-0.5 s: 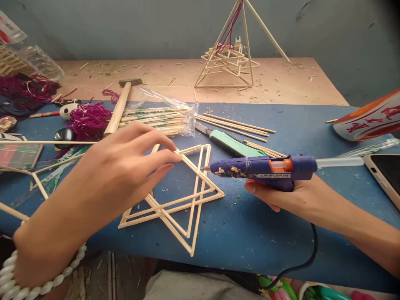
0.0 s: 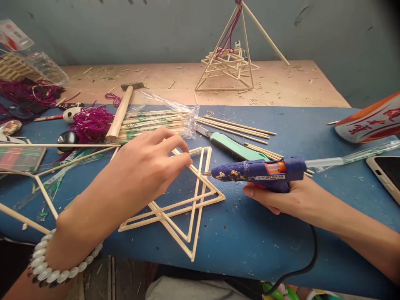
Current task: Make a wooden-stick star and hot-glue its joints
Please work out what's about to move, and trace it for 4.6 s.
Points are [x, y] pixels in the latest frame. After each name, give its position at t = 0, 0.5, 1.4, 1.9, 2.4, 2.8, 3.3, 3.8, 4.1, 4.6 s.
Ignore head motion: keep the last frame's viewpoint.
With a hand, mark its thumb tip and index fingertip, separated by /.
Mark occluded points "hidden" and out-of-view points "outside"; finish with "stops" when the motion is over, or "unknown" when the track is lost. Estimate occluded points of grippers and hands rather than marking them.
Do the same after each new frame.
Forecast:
blue hot glue gun: [266, 172] [264, 172] [261, 173] [265, 172] [267, 171] [268, 175] [279, 172] [263, 187] [210, 213] [193, 221]
six-pointed wooden-stick star: [176, 194] [178, 193] [177, 195] [166, 200] [166, 200] [170, 199] [166, 199] [167, 193] [167, 192] [172, 188]
left hand: [181, 164]/[187, 169] [179, 164]/[186, 169] [180, 165]/[187, 170] [178, 162]/[185, 173] [179, 162]/[185, 170] [179, 165]/[186, 172] [154, 154]/[170, 144] [113, 197]/[113, 207] [130, 197]/[123, 209] [134, 199]/[127, 207]

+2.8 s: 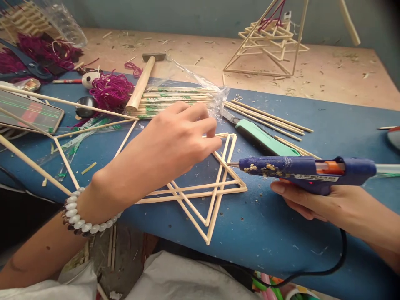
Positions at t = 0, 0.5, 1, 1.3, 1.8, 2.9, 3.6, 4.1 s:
blue hot glue gun: [309, 171] [324, 170] [306, 183] [238, 201] [215, 206] [202, 209] [202, 211] [202, 206]
six-pointed wooden-stick star: [194, 179] [191, 178] [188, 174] [186, 173] [190, 171] [187, 166] stops
left hand: [206, 145]/[209, 155] [184, 126]/[201, 119] [134, 167]/[132, 178] [149, 171]/[140, 182] [152, 174]/[144, 181] [151, 174]/[142, 182] stops
right hand: [266, 183]/[309, 214] [272, 185]/[315, 215] [259, 192]/[264, 188] [233, 198]/[231, 198] [234, 180]/[224, 191] [220, 175]/[218, 184] [221, 177]/[219, 185] [224, 171]/[222, 183]

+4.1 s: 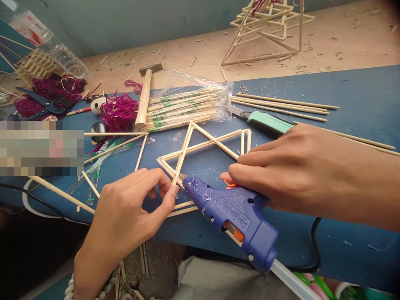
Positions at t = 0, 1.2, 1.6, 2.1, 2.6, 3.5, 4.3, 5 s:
blue hot glue gun: [233, 213] [232, 179] [228, 179] [222, 181] [221, 180] [219, 182] [220, 181] [229, 176]
six-pointed wooden-stick star: [203, 169] [210, 183] [210, 180] stops
left hand: [173, 189]/[164, 198] [189, 134]/[178, 141] [190, 141]/[180, 144] [190, 141]/[178, 146] [191, 140]/[177, 145] [190, 139]/[176, 145] [190, 139]/[176, 145] [190, 139]/[181, 142]
right hand: [249, 173]/[248, 186] [253, 157]/[243, 161] [247, 155]/[244, 159] [245, 152]/[240, 157] [241, 150]/[238, 157] [236, 157]/[240, 160] [233, 156]/[236, 155] [253, 150]/[248, 156]

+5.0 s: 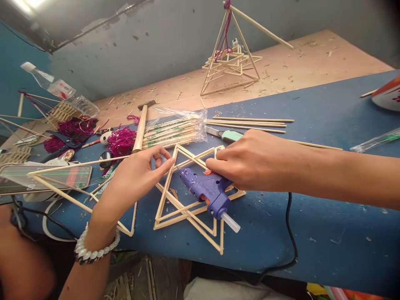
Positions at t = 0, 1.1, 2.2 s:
blue hot glue gun: [206, 187] [231, 138] [227, 138]
left hand: [174, 160]/[169, 163] [182, 156]/[186, 158] [177, 157]/[186, 160]
right hand: [222, 164]/[220, 169] [220, 161]/[248, 164] [220, 158]/[259, 169]

